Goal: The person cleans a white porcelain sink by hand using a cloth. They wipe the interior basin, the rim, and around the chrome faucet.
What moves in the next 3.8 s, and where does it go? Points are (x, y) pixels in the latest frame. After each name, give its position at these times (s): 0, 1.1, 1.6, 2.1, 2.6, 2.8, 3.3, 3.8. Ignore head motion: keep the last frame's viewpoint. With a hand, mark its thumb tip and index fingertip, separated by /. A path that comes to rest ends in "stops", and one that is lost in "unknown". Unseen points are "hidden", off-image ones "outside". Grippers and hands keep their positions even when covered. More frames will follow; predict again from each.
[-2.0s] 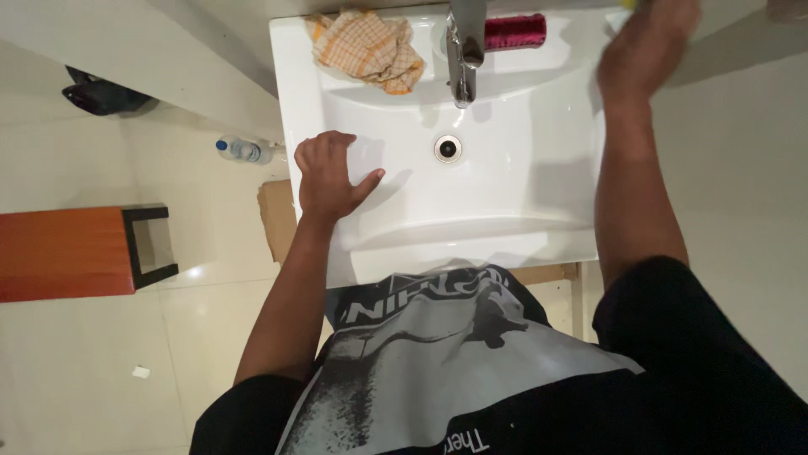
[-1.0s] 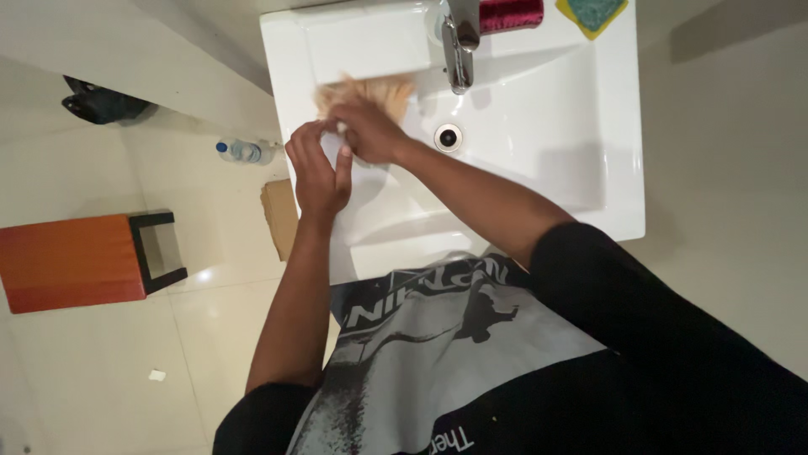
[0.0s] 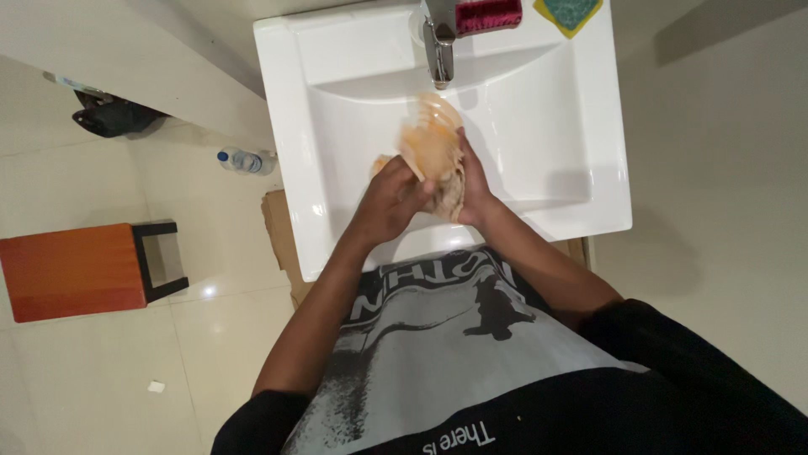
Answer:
orange and white checked cloth: (432, 154) (578, 91) (570, 48) (470, 187) (331, 194) (321, 192) (319, 163) (317, 160)
chrome faucet lever: (441, 15) (441, 15) (441, 15) (441, 15) (441, 15) (441, 15) (442, 6) outside
left hand: (430, 181)/(427, 179) (351, 167)/(331, 151) (347, 167)/(330, 153) (436, 207)/(420, 165) (334, 230)/(326, 198) (330, 225)/(312, 192) (326, 198)/(308, 161) (323, 192)/(305, 159)
right hand: (462, 128)/(414, 138) (566, 99)/(595, 102) (574, 42)/(599, 54) (478, 194)/(478, 171) (564, 164)/(608, 151) (565, 159)/(608, 148) (476, 15)/(490, 2) (503, 74)/(482, 82)

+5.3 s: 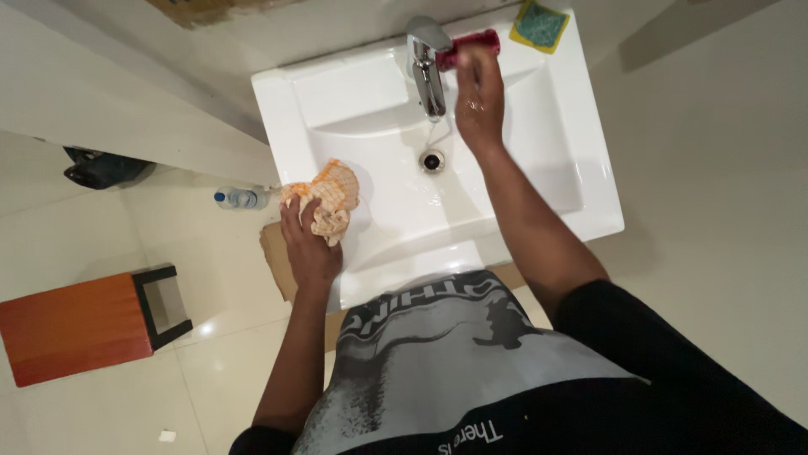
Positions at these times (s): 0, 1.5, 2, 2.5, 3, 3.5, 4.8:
orange and white checked cloth: (328, 200) (327, 193) (325, 202) (322, 199) (304, 251) (308, 103) (365, 92)
left hand: (336, 234)/(316, 200) (337, 239)/(318, 207) (329, 234)/(313, 202) (329, 233)/(310, 199) (314, 263)/(276, 245) (303, 111)/(251, 93) (355, 118)/(327, 61)
right hand: (465, 61)/(459, 61) (390, 215)/(382, 198) (430, 214)/(413, 167) (406, 180)/(385, 140) (434, 201)/(437, 185) (484, 230)/(490, 215) (505, 215)/(512, 218)

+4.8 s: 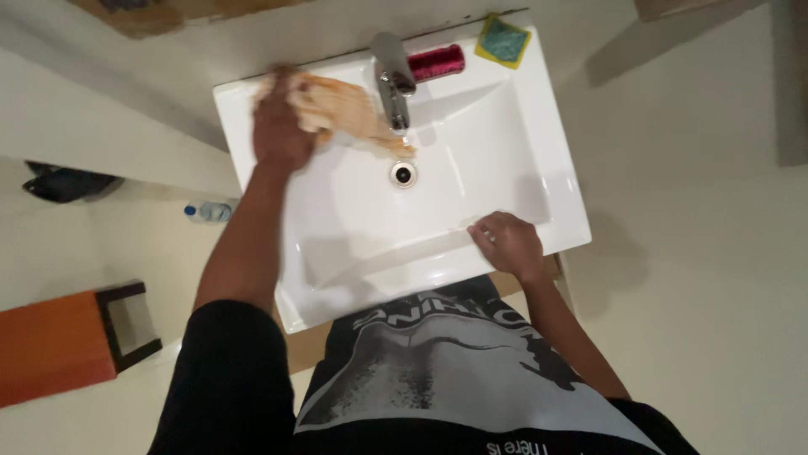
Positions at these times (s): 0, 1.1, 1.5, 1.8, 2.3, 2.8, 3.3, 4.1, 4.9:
orange and white checked cloth: (331, 107) (283, 149) (347, 105) (350, 104) (308, 258) (291, 165) (358, 119) (405, 82) (400, 89)
left hand: (321, 133)/(291, 77) (267, 158)/(232, 127) (361, 105)/(326, 108) (348, 130)/(310, 86) (310, 290)/(301, 278) (289, 182)/(260, 181) (348, 97)/(337, 78) (412, 91)/(426, 67) (414, 60)/(406, 41)

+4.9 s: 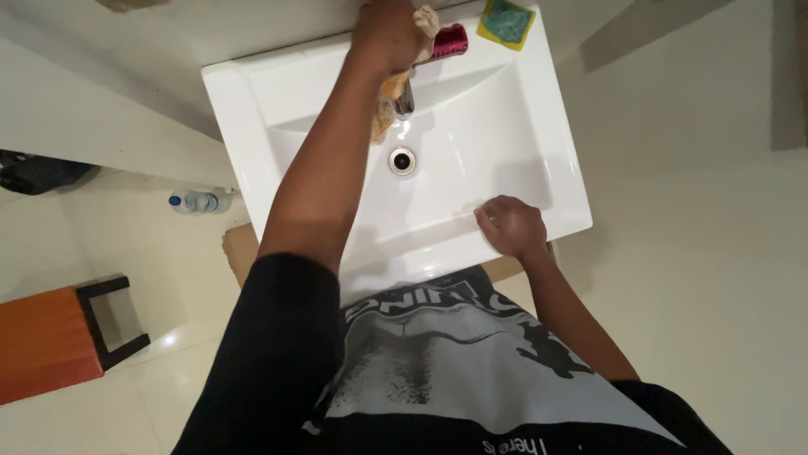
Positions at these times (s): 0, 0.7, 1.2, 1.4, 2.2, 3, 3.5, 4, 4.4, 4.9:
orange and white checked cloth: (401, 70) (399, 61) (411, 80) (377, 90) (411, 125) (403, 56) (400, 60) (399, 96) (421, 101) (407, 144)
left hand: (418, 39)/(408, 18) (392, 32)/(358, 7) (403, 88)/(375, 66) (375, 76)/(346, 70) (404, 102)/(407, 101) (434, 83)/(429, 64) (425, 40)/(414, 12) (403, 120)/(401, 90) (379, 68)/(397, 67) (399, 110)/(411, 117)

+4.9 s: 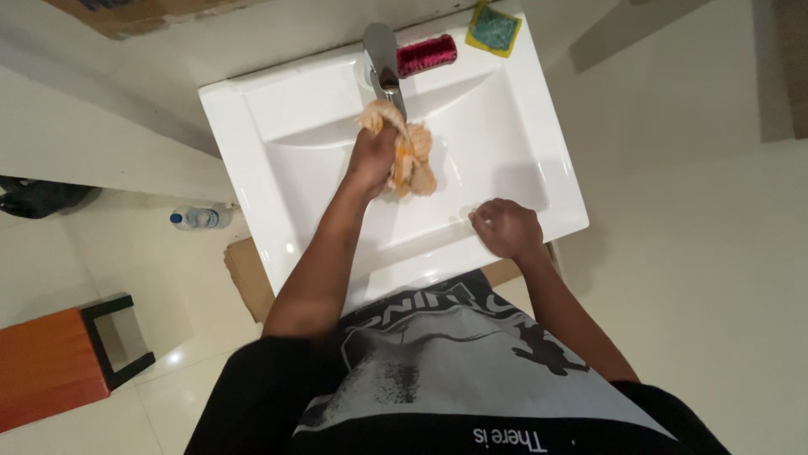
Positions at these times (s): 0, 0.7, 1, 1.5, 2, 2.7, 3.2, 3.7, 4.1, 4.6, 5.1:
orange and white checked cloth: (404, 152) (275, 136) (298, 102) (352, 105) (274, 149) (282, 185) (248, 128) (305, 289) (388, 279) (534, 232) (579, 211)
left hand: (395, 119)/(407, 125) (283, 145)/(236, 122) (310, 100)/(271, 90) (355, 133)/(351, 98) (279, 183)/(246, 143) (272, 193)/(223, 167) (233, 144)/(227, 135) (321, 345)/(293, 305) (377, 298)/(386, 271) (528, 256)/(545, 230) (555, 243)/(577, 212)
right hand: (474, 216)/(480, 218) (476, 213)/(482, 216) (475, 212)/(482, 214) (475, 214)/(481, 217) (474, 214)/(480, 217) (472, 214)/(476, 217) (472, 213)/(478, 216) (469, 216)/(477, 221) (474, 216)/(481, 221) (616, 211)/(600, 201) (605, 271)/(592, 267)

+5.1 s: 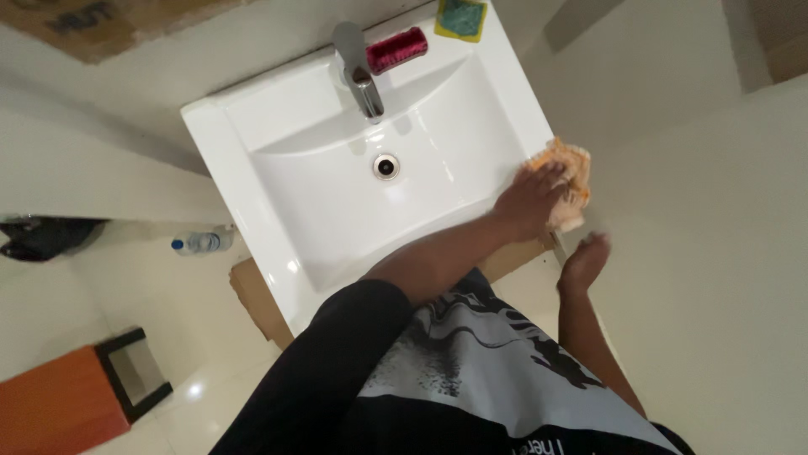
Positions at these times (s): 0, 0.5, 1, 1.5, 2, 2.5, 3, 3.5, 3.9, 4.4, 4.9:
orange and white checked cloth: (564, 181) (528, 104) (538, 216) (397, 261) (505, 204) (400, 252) (351, 232) (398, 235) (375, 247) (405, 222) (500, 193)
left hand: (545, 215)/(562, 182) (525, 122)/(526, 82) (513, 240)/(542, 202) (384, 276)/(367, 267) (510, 203)/(491, 217) (389, 263)/(367, 280) (339, 252)/(340, 255) (409, 238)/(400, 244) (379, 287)/(357, 258) (421, 228)/(412, 228) (529, 207)/(504, 213)
right hand: (600, 239)/(587, 237) (540, 296)/(525, 312) (534, 272)/(522, 280) (583, 186)/(594, 177) (588, 145)/(562, 171) (577, 142)/(562, 179) stops

